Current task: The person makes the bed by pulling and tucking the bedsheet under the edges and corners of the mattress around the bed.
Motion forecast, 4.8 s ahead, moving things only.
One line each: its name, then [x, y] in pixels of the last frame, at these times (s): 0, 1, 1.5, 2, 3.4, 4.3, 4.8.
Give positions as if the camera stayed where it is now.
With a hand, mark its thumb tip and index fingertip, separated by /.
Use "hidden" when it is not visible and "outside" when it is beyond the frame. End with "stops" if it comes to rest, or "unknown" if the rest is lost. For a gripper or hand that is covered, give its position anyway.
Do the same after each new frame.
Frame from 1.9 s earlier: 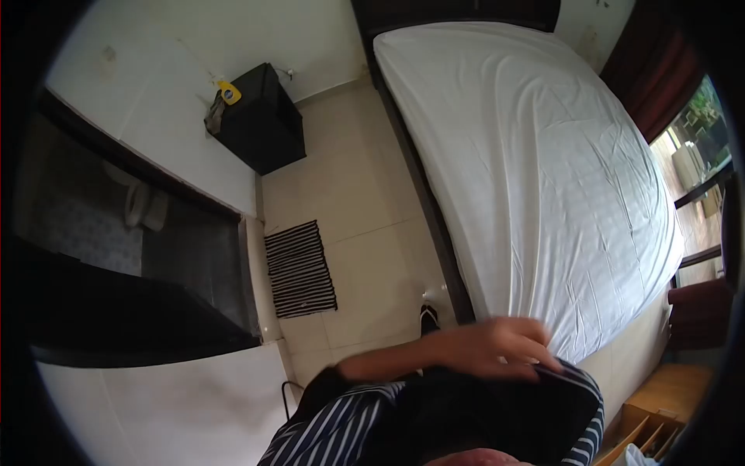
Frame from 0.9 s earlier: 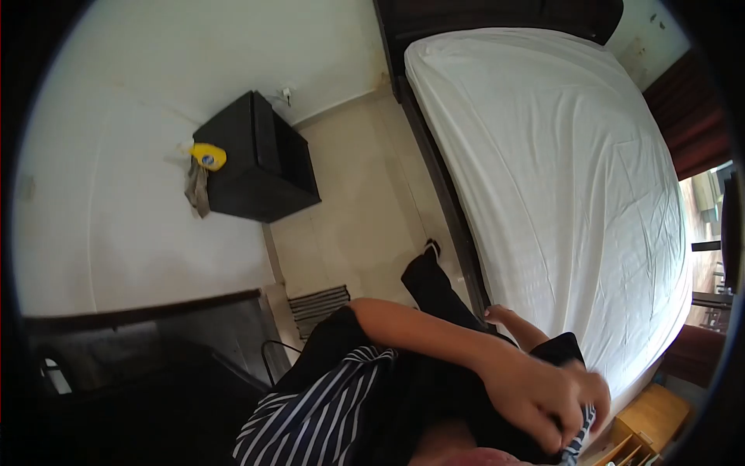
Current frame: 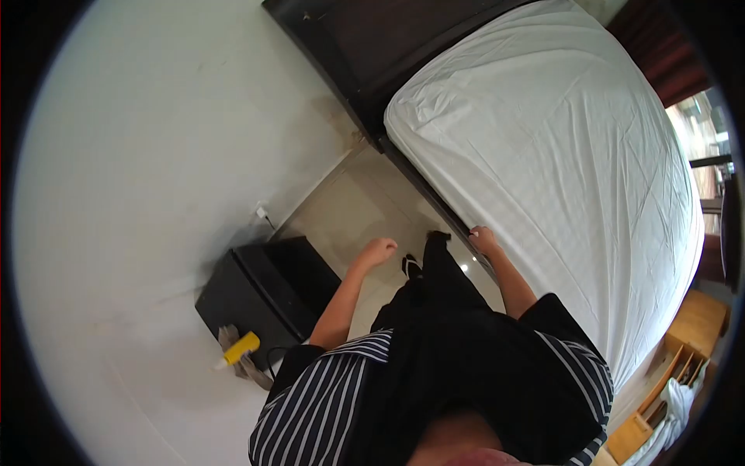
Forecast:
white bedsheet: [570, 157] [502, 95] [487, 91] [487, 94] [498, 133] [497, 132] [516, 106]
left hand: [393, 248]/[396, 245] [382, 119]/[387, 123] [382, 121]/[386, 122] [382, 113]/[390, 117] [390, 129]/[392, 129] [392, 147]/[393, 141] [435, 150]/[442, 141]
right hand: [471, 236]/[472, 231] [428, 122]/[433, 124] [427, 122]/[430, 125] [418, 124]/[420, 128] [443, 176]/[439, 171] [455, 184]/[450, 179] [450, 188]/[462, 183]

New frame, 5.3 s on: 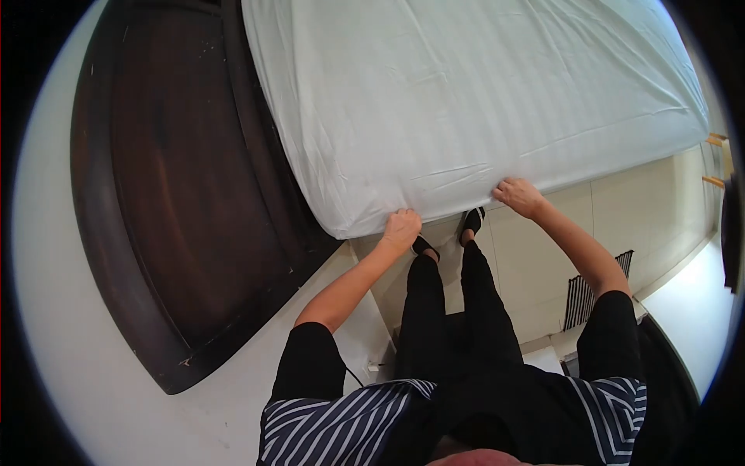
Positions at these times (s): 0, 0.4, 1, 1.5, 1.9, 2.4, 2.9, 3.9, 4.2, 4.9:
white bedsheet: [454, 70] [473, 72] [481, 64] [512, 55] [536, 52] [566, 88] [590, 69] [609, 68] [608, 69] [608, 81]
left hand: [411, 226]/[411, 224] [427, 216]/[424, 216] [436, 227]/[435, 222] [463, 72]/[452, 51] [537, 159]/[540, 130] [543, 186]/[551, 176] [608, 147]/[610, 130] [617, 166]/[624, 146] [619, 194]/[626, 187] [606, 202]/[607, 198]
right hand: [503, 197]/[503, 195] [505, 203]/[508, 203] [510, 208]/[513, 207] [547, 141]/[556, 121] [567, 161]/[585, 149] [526, 259]/[523, 254] [594, 185]/[587, 180] [626, 188]/[616, 181] [627, 187]/[617, 184] [637, 185]/[634, 181]

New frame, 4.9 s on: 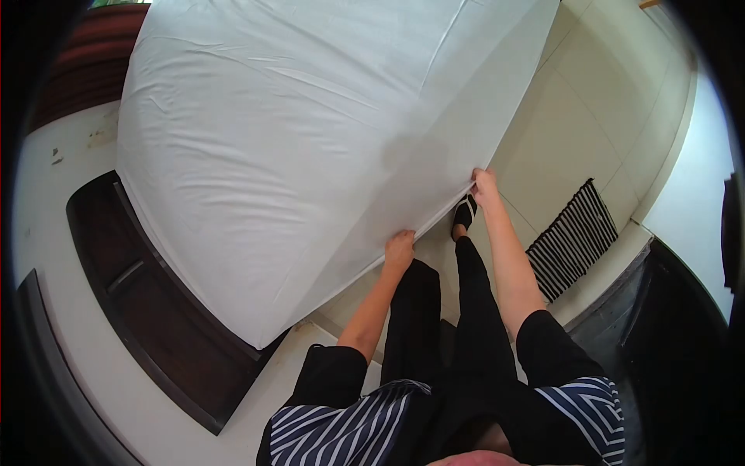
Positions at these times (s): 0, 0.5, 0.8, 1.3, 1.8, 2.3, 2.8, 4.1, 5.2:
white bedsheet: [303, 128] [304, 104] [311, 81] [323, 35] outside outside outside hidden [257, 35]
left hand: [407, 241]/[410, 232] [437, 182]/[437, 172] [445, 184]/[443, 176] [476, 119]/[478, 102] outside outside outside unknown
right hand: [467, 168]/[467, 159] [474, 121]/[466, 122] [517, 93]/[513, 93] [521, 72]/[519, 70] [566, 7]/[558, 9] [580, 4]/[574, 7] outside unknown

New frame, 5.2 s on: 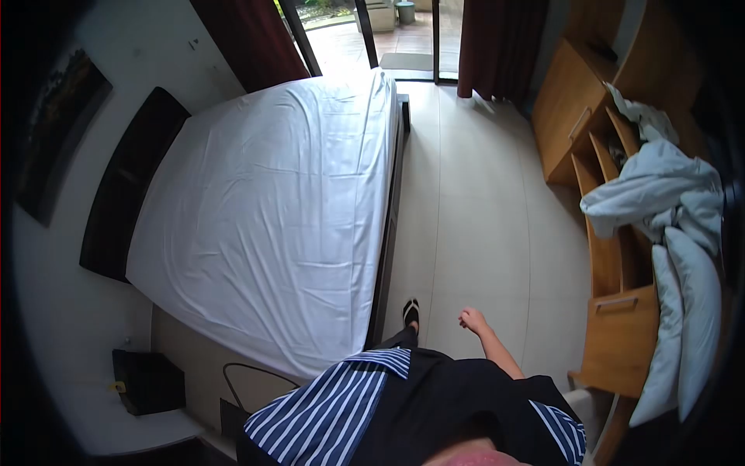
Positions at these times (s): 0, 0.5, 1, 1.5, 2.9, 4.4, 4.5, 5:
white bedsheet: [274, 216] [274, 216] [274, 216] [274, 216] [274, 216] [200, 81] [195, 82] [179, 83]
left hand: [357, 368]/[360, 362] [407, 218]/[409, 214] [423, 177]/[423, 178] [398, 87]/[398, 87] [373, 53]/[373, 61] [250, 60]/[252, 63] [242, 61]/[244, 64] [214, 63]/[215, 65]
right hand: [463, 313]/[460, 318] [513, 271]/[510, 273] [511, 153]/[507, 155] [480, 107]/[476, 109] [398, 36]/[398, 38] [268, 35]/[269, 36] [267, 37]/[268, 36] [226, 47]/[228, 48]

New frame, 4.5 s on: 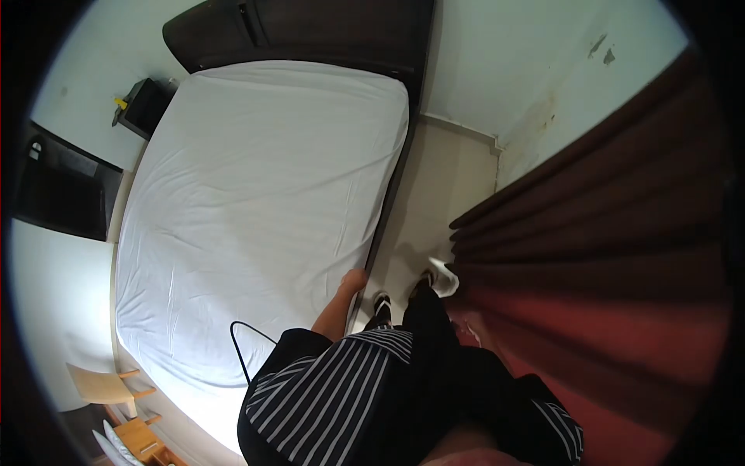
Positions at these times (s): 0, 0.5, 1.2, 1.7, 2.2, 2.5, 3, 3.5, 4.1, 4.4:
white bedsheet: [256, 204] [273, 148] [275, 144] [298, 147] [301, 147] [303, 151] [308, 152] [291, 147] [290, 134] [291, 129]
left hand: [364, 276]/[364, 277] [381, 191]/[382, 191] [373, 184]/[362, 180] [377, 188]/[379, 190] [384, 196]/[386, 198] [385, 199]/[387, 200] [387, 196]/[388, 198] [386, 197]/[389, 200] [388, 202]/[390, 205] [393, 188]/[394, 192]
right hand: [462, 316]/[461, 320] [476, 188]/[474, 193] [416, 98]/[416, 103] [396, 83]/[396, 94] [403, 95]/[401, 101] [402, 96]/[400, 101] [394, 102]/[393, 107] [407, 100]/[409, 104] [367, 84]/[364, 73] [366, 86]/[364, 72]

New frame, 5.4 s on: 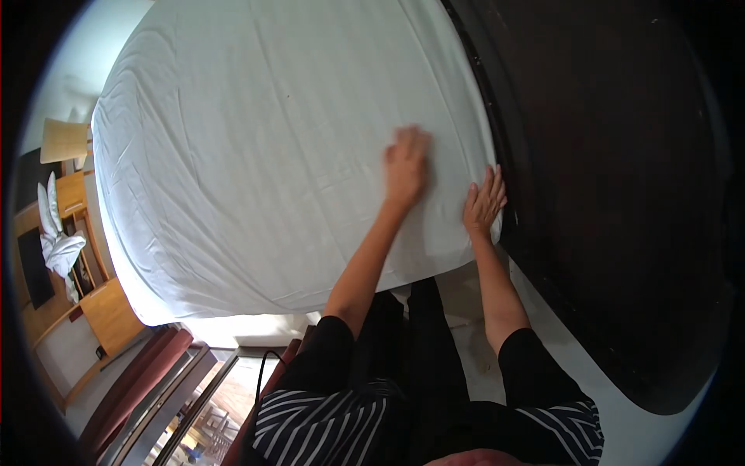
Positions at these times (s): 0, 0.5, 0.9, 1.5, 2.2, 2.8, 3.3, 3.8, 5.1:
white bedsheet: [297, 140] [284, 168] [282, 184] [313, 173] [317, 189] [316, 193] [317, 192] [312, 197] [215, 255]
left hand: [424, 162]/[425, 137] [267, 252]/[247, 249] [335, 264]/[324, 244] [339, 262]/[328, 242] [335, 262]/[325, 243] [333, 262]/[326, 243] [333, 261]/[326, 243] [334, 263]/[327, 245] [226, 310]/[237, 315]
right hand: [474, 184]/[490, 167] [474, 185]/[486, 168] [471, 244]/[493, 232] [480, 229]/[485, 223] [486, 228]/[480, 224] [483, 240]/[475, 233] [478, 234]/[472, 230] [482, 219]/[477, 215] [279, 270]/[289, 280]

